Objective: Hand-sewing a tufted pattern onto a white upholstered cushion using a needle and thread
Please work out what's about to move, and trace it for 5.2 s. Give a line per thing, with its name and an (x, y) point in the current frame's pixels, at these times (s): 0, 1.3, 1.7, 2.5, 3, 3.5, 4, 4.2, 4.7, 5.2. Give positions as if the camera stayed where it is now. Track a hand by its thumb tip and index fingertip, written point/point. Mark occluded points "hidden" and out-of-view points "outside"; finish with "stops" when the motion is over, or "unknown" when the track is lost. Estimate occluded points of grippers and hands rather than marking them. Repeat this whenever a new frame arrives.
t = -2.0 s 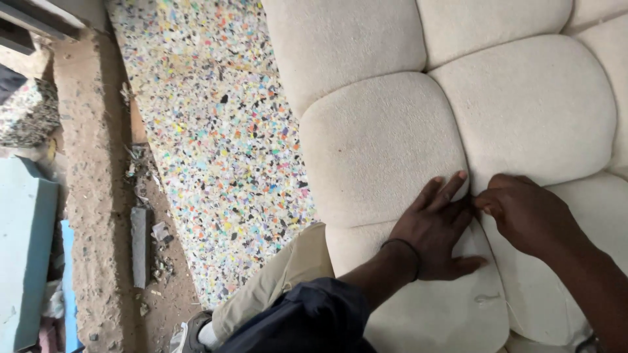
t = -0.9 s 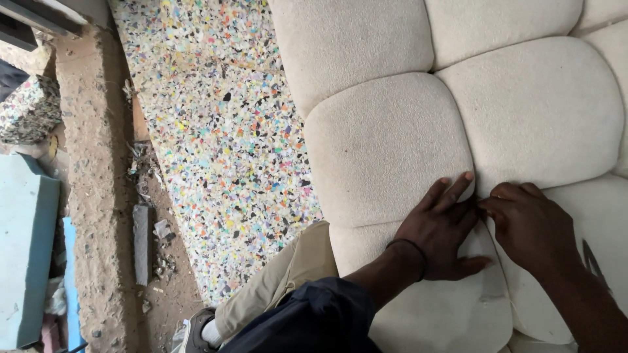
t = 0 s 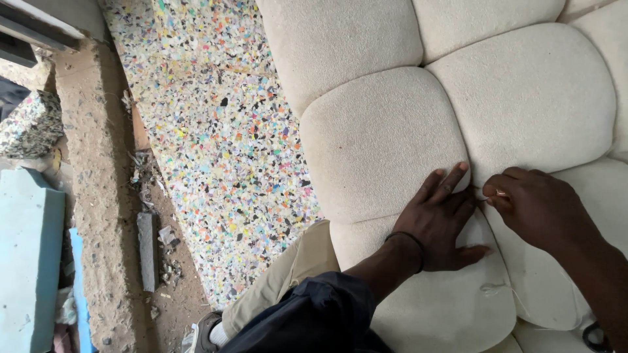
left hand: (489, 252)/(478, 195) (487, 245)/(475, 194) (486, 241)/(473, 196) stops
right hand: (491, 196)/(490, 196) (492, 197)/(491, 203) (496, 192)/(498, 201) (486, 192)/(493, 202) (493, 197)/(492, 210) (489, 196)/(489, 209) (492, 194)/(489, 200) (488, 192)/(484, 198) (487, 192)/(485, 199) (485, 194)/(479, 200)

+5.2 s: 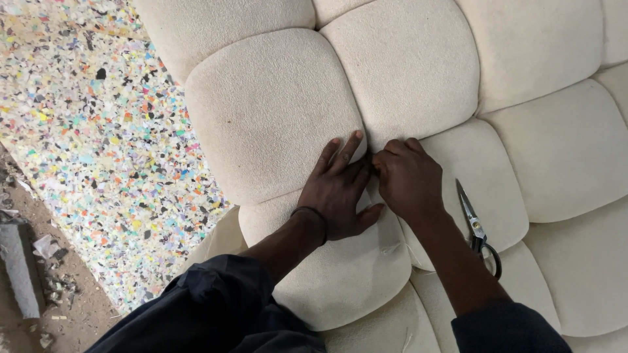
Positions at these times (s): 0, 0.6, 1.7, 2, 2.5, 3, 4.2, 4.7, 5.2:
left hand: (382, 207)/(375, 162) (359, 208)/(369, 164) (368, 199)/(361, 154) (368, 201)/(360, 153) (370, 204)/(364, 150) (374, 199)/(358, 151) (365, 169)/(359, 143) (364, 144)/(362, 133) (367, 136)/(364, 128)
right hand: (381, 164)/(378, 169) (385, 161)/(380, 162) (375, 175)/(379, 178) (376, 176)/(380, 182) (381, 169)/(383, 164) (389, 174)/(383, 169) (382, 170)/(384, 180) (379, 173)/(379, 172) (383, 171)/(382, 172)

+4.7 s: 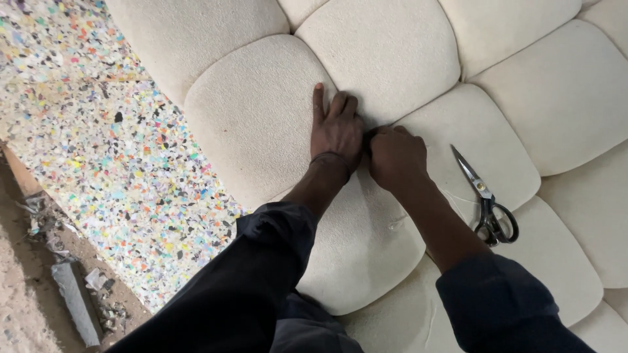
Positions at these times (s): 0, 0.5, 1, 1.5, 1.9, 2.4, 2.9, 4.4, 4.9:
sewing needle with white thread: hidden hidden hidden hidden hidden hidden hidden (368, 98) (494, 60)
left hand: (357, 129)/(354, 120) (359, 121)/(355, 115) (366, 114)/(362, 112) (366, 124)/(362, 117) (356, 129)/(361, 113) (360, 124)/(364, 113) (359, 122)/(360, 110) (358, 91)/(342, 95) (378, 130)/(382, 139)
right hand: (378, 154)/(378, 154) (380, 151)/(380, 153) (382, 143)/(388, 138) (376, 141)/(384, 133) (385, 142)/(385, 132) (378, 127)/(383, 125) (376, 124)/(381, 130) (365, 99)/(369, 97) (506, 38)/(516, 22)

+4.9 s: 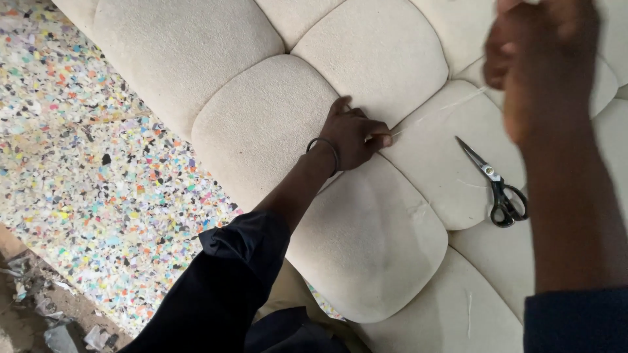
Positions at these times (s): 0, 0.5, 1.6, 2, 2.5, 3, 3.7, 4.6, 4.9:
black-handled metal scissors: (492, 176) (492, 176) (492, 176) (492, 176) (492, 176) (495, 183) (621, 175) (502, 218) (508, 216)
sewing needle with white thread: (491, 59) (518, 104) (408, 179) (424, 199) stops
left hand: (386, 137)/(389, 146) (382, 103)/(375, 113) (373, 114)/(364, 132) (356, 219)/(354, 212) (366, 143)/(378, 133) (372, 135)/(371, 136) (375, 133)/(373, 135) (356, 137)/(353, 134) (365, 138)/(358, 139)
right hand: (505, 38)/(513, 23) (608, 54)/(617, 55) (408, 184)/(415, 183) (485, 208)/(491, 200) (521, 233)/(529, 214) (500, 182)/(528, 171) outside (491, 249)/(496, 244) (487, 247)/(485, 247)

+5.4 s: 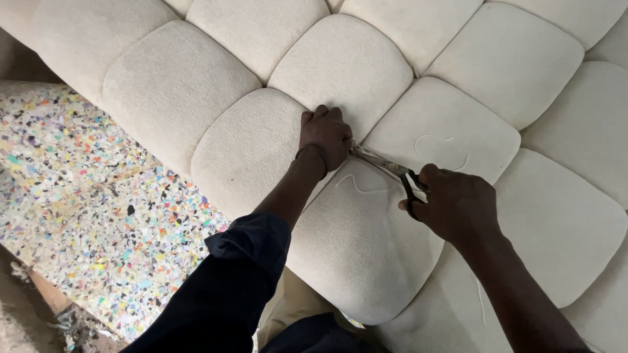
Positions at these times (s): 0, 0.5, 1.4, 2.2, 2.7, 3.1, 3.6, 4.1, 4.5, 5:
black-handled metal scissors: (394, 170) (388, 168) (391, 170) (388, 165) (385, 165) (383, 166) (381, 167) (379, 166) (382, 166) (376, 165)
left hand: (349, 139)/(347, 142) (351, 140)/(347, 142) (352, 136)/(350, 136) (354, 133)/(352, 132) (352, 132)/(352, 133) (352, 131)/(353, 135) (356, 131)/(353, 131) (354, 129)/(354, 130) stops
right hand: (412, 204)/(427, 190) (406, 195)/(415, 185) (410, 199)/(420, 186) (410, 197)/(418, 183) (407, 198)/(419, 187) (404, 199)/(417, 184) (402, 200)/(417, 186) stops

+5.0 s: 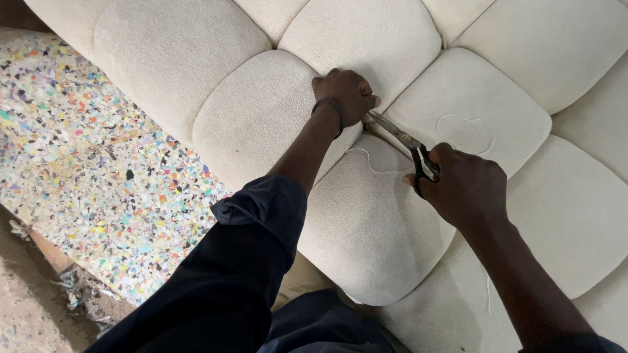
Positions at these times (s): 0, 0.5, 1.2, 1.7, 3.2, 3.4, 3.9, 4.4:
black-handled metal scissors: (408, 141) (401, 137) (486, 138) (564, 149) (553, 121) stops
sewing needle with white thread: hidden hidden (437, 171) (437, 171) (453, 147) (474, 136) (522, 135) (518, 153)
short piece of white thread: hidden hidden (356, 60) (234, 58) stops
left hand: (374, 97)/(371, 101) (373, 98)/(370, 103) (354, 54)/(360, 73) (298, 94)/(276, 66) (305, 95)/(278, 75) stops
right hand: (415, 181)/(435, 167) (412, 175)/(431, 165) (454, 175)/(475, 174) (519, 179)/(541, 193) (454, 150)/(459, 153) (473, 136)/(488, 138) (537, 145)/(531, 135) (529, 164)/(516, 152)

